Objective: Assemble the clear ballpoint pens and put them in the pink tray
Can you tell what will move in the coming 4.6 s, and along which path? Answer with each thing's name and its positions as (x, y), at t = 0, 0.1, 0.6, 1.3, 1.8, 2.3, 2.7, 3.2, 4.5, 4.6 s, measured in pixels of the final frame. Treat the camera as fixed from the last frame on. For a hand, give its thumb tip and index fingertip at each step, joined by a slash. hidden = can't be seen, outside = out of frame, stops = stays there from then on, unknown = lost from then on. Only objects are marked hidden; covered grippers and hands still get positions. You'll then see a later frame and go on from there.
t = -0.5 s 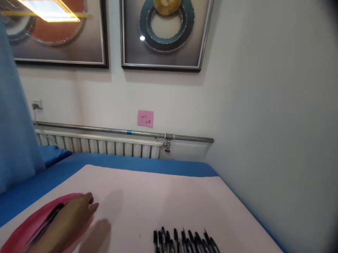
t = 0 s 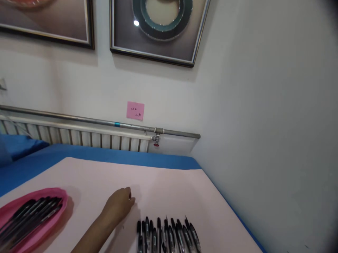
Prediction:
clear pen barrel with black grip: (138, 240) (138, 240) (138, 240) (141, 224) (160, 207) (161, 205) (160, 205) (150, 218) (144, 224) (145, 223)
black ink refill: hidden hidden hidden hidden (142, 231) (142, 231) (137, 232) (136, 191) (132, 186) (132, 185)
black and clear pen cap: (141, 244) (141, 244) (141, 244) (141, 244) (141, 250) (123, 248) stops
left hand: (132, 198)/(130, 202) (133, 201)/(131, 206) (137, 227)/(133, 232) (142, 214)/(136, 222) (143, 240)/(137, 240) (132, 228)/(126, 234) (132, 230)/(126, 242) (129, 195)/(127, 200) (126, 188)/(123, 193) (126, 187)/(122, 193)

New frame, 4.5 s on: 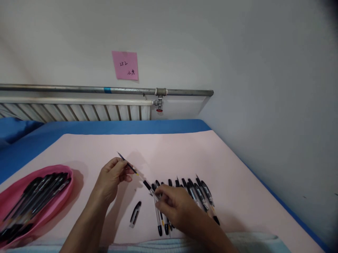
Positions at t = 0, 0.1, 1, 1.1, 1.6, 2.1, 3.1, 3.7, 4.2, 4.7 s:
clear pen barrel with black grip: (155, 196) (156, 195) (155, 197) (155, 197) (155, 195) (155, 196) (158, 193) (158, 192) (160, 188) (164, 182)
black ink refill: (129, 164) (129, 164) (129, 164) (129, 164) (129, 165) (129, 163) (136, 161) (135, 161) (144, 164) (154, 157)
small metal pen tip: (151, 194) (151, 194) (151, 194) (151, 194) (151, 194) (151, 194) (151, 194) (151, 194) (151, 194) (144, 180)
left hand: (129, 160)/(127, 165) (130, 160)/(127, 166) (129, 160)/(126, 166) (130, 160)/(126, 166) (130, 160)/(127, 166) (132, 161)/(129, 165) (142, 165)/(138, 168) (141, 164)/(139, 168) (148, 172)/(150, 172) (149, 195)/(151, 198)
right hand: (159, 203)/(154, 200) (160, 202)/(155, 200) (161, 203)/(156, 202) (161, 203)/(155, 201) (161, 202)/(156, 202) (161, 202)/(156, 202) (162, 198)/(157, 199) (161, 195)/(157, 198) (162, 191)/(156, 191) (165, 186)/(160, 183)

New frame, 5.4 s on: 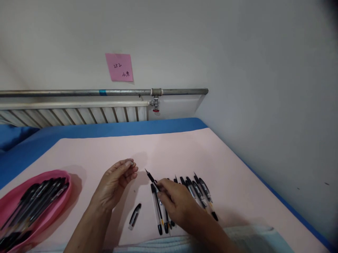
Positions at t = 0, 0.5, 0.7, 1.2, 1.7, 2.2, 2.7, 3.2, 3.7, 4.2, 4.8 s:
clear pen barrel with black grip: (158, 188) (157, 188) (156, 189) (157, 187) (156, 189) (150, 182) (147, 177) (148, 178) stops
small metal pen tip: (132, 163) (142, 167) (142, 167) (146, 171) hidden hidden hidden hidden hidden hidden hidden
left hand: (132, 163)/(132, 161) (141, 165)/(141, 164) (141, 166)/(141, 165) (146, 169)/(146, 168) (147, 169)/(147, 171) (140, 166)/(139, 166) (135, 163)/(135, 163) stops
right hand: (161, 192)/(158, 194) (160, 193)/(155, 193) (160, 193)/(156, 193) (161, 193)/(158, 194) (160, 194)/(156, 195) (156, 196)/(155, 185) (156, 191)/(156, 188) (158, 190)/(158, 189) (159, 186)/(158, 188) (158, 187)/(157, 186) (159, 186)/(158, 188)

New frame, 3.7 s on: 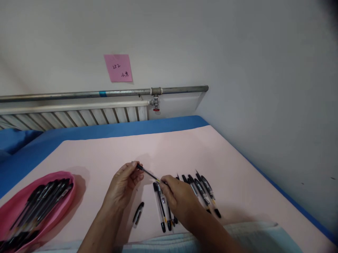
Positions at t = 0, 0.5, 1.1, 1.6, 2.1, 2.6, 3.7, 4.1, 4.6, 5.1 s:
clear pen barrel with black grip: (151, 175) (151, 175) (152, 176) (153, 177) (154, 179) (156, 176) (152, 181) (154, 183) (145, 178) (78, 189)
black and clear pen cap: (138, 214) (138, 214) (138, 214) (138, 214) (138, 214) (138, 214) (130, 166) (139, 168) (133, 162) (80, 165)
left hand: (137, 163)/(137, 163) (138, 163)/(137, 163) (138, 163)/(138, 164) (140, 164)/(139, 165) (142, 165)/(141, 168) (144, 197)/(136, 198) (129, 164)/(131, 165) (144, 169)/(143, 170) (142, 166)/(142, 171) (85, 174)/(83, 183)
right hand: (161, 185)/(160, 187) (160, 186)/(159, 184) (161, 184)/(161, 187) (161, 187)/(161, 187) (161, 186)/(162, 191) (163, 183)/(164, 188) (159, 187)/(161, 193) (160, 189)/(161, 194) (154, 189)/(156, 191) (155, 189)/(155, 190)

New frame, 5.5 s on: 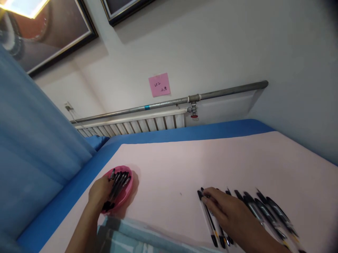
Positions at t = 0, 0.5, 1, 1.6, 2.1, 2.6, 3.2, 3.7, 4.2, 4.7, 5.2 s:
clear pen barrel with black grip: (208, 218) (208, 218) (197, 218) (217, 186) (214, 185) (207, 192) (202, 198) (202, 198) (202, 198) (202, 198) (209, 189)
black ink refill: (216, 220) (216, 220) (216, 220) (216, 220) (203, 213) (181, 171) (175, 165) (176, 164) (175, 164) (176, 164) (199, 172)
left hand: (114, 178)/(112, 185) (190, 187)/(186, 193) (200, 199)/(197, 206) (213, 206)/(207, 207) (205, 210)/(203, 217) (182, 172)/(181, 173) (179, 168)/(177, 165) (180, 168)/(177, 165) (180, 167)/(177, 165) (181, 168)/(177, 165) (190, 172)/(194, 174)
right hand: (204, 197)/(203, 201) (217, 189)/(214, 192) (221, 191)/(218, 194) (217, 193)/(217, 196) (217, 194)/(216, 195) (212, 202)/(214, 205) (208, 209)/(209, 210) (210, 208)/(213, 213) (210, 208)/(214, 214) (210, 208)/(214, 214) (214, 196)/(214, 200)

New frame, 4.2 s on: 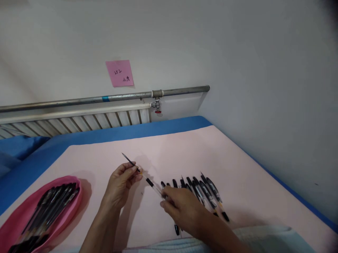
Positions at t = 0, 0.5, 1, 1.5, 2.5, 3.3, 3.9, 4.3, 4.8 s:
clear pen barrel with black grip: (159, 193) (159, 193) (165, 183) (170, 181) (160, 192) (160, 192) (163, 187) (163, 190) (161, 191)
black ink refill: (133, 164) (134, 164) (157, 167) (165, 169) hidden hidden hidden hidden hidden
small metal pen tip: hidden hidden hidden hidden (144, 170) (149, 173) (151, 167) hidden hidden
left hand: (138, 166)/(135, 164) (139, 167)/(136, 164) (148, 170)/(152, 171) unknown
right hand: (165, 201)/(168, 205) (165, 201)/(168, 206) (168, 189)/(169, 193) (170, 185)/(168, 186) (164, 200)/(166, 202) (163, 202)/(164, 203) (166, 194)/(167, 198) (165, 198)/(167, 200) (164, 199)/(165, 201)

